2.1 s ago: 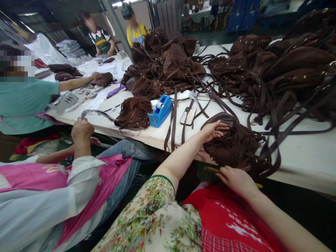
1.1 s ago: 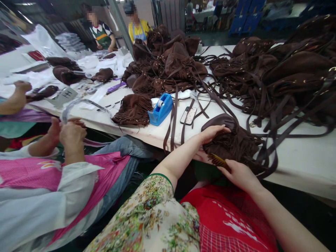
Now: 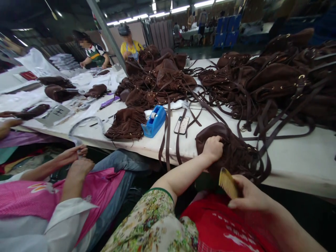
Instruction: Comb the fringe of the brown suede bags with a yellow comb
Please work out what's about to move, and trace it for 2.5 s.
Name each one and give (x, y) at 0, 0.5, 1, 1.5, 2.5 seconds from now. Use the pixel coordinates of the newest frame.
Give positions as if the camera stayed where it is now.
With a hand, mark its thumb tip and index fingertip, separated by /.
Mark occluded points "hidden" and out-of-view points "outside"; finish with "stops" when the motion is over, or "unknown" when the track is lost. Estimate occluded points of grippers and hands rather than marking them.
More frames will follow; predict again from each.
yellow comb: (230, 186) (210, 188) (221, 172) (217, 181) (223, 187)
left hand: (221, 146)/(222, 147) (218, 133)/(224, 142) (220, 134)/(224, 143) (223, 137)/(225, 143) (226, 144)/(226, 147)
right hand: (229, 202)/(221, 185) (212, 191)/(216, 194) (222, 173)/(228, 178) (215, 187)/(216, 187) (223, 191)/(227, 192)

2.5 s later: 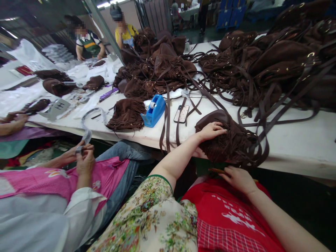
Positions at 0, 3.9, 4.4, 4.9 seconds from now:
brown suede fringed bag: (227, 138) (155, 70) stops
left hand: (225, 131)/(225, 133) (243, 125)/(231, 118) (188, 102)/(189, 100) (218, 108)/(217, 106)

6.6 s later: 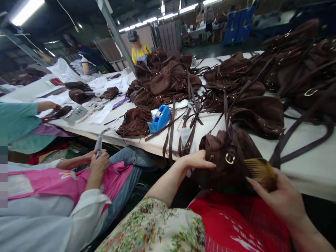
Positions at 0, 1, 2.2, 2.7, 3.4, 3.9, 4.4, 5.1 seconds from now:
yellow comb: (261, 173) (276, 138) (229, 161) (228, 146) (227, 153) (229, 167) (234, 167) (240, 167)
brown suede fringed bag: (231, 158) (223, 140) (224, 141) (221, 143) (220, 140) (223, 143) stops
left hand: (215, 167)/(214, 165) (212, 137)/(213, 136) (233, 154)/(228, 162) (234, 194)/(231, 184) (210, 137)/(223, 145) (224, 151)/(232, 162) (238, 168)/(227, 167) (226, 148)/(224, 143)
right hand: (251, 179)/(258, 168) (278, 139)/(269, 146) (226, 165)/(226, 168) (229, 154)/(237, 158) (226, 156)/(234, 155) (231, 173)/(236, 178) unknown

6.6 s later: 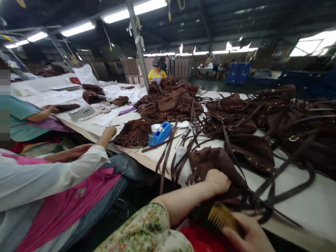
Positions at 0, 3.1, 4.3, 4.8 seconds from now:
yellow comb: hidden (276, 228) (213, 200) (226, 188)
brown suede fringed bag: (216, 174) (220, 158) (218, 173) (216, 170)
left hand: (231, 185)/(224, 186) (203, 150)/(202, 151) (206, 164)/(208, 164) (218, 181)/(222, 185)

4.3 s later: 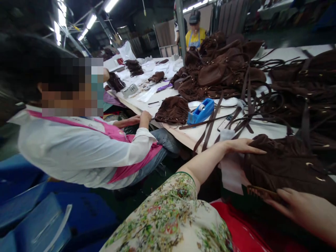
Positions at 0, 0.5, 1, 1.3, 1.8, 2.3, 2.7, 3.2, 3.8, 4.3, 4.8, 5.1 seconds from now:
yellow comb: (264, 194) (298, 190) (293, 180) (291, 174) (264, 184) (271, 178) (256, 163) (269, 201) (289, 187) (280, 213) (305, 192) (278, 213)
brown suede fringed bag: (284, 168) (287, 166) (285, 169) (281, 166) (281, 162) (277, 161) (273, 159) (279, 169) (282, 165) (281, 168) (281, 166) (279, 170)
left hand: (265, 154)/(265, 153) (289, 180)/(293, 186) (300, 202)/(283, 193) outside/(310, 243) (255, 152)/(259, 146) (249, 149)/(253, 144) (248, 149)/(252, 144) (249, 150)/(254, 149) (283, 170)/(287, 187) (285, 184)/(272, 179) (319, 191)/(326, 202) (305, 176)/(314, 195)
right hand: (268, 197)/(277, 198) (290, 195)/(287, 200) unknown

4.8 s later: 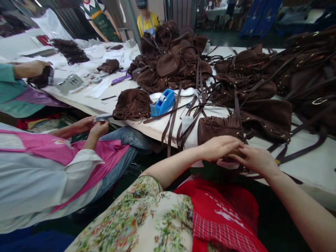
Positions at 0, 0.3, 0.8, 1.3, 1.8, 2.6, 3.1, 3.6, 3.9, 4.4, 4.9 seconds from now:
yellow comb: (237, 153) (225, 173) (235, 160) (248, 166) (236, 151) (237, 168) (246, 163) (230, 155) (224, 174) (224, 162) (230, 165)
left hand: (239, 150)/(244, 155) (235, 142)/(241, 153) (237, 161)/(229, 160) (239, 157)/(232, 156) (227, 137)/(230, 142) (238, 152)/(231, 161) (238, 170)/(230, 166) (223, 134)/(226, 140) (224, 139)/(226, 144) (232, 153)/(225, 159) (233, 152)/(223, 157)
right hand: (232, 155)/(237, 153) (227, 175)/(236, 178) (229, 167)/(228, 169) (244, 173)/(247, 177) (236, 156)/(246, 158) (234, 176)/(236, 178) (242, 171)/(244, 174) (231, 158)/(239, 159) (226, 178)/(233, 180) (221, 167)/(220, 170) (226, 171)/(228, 177)

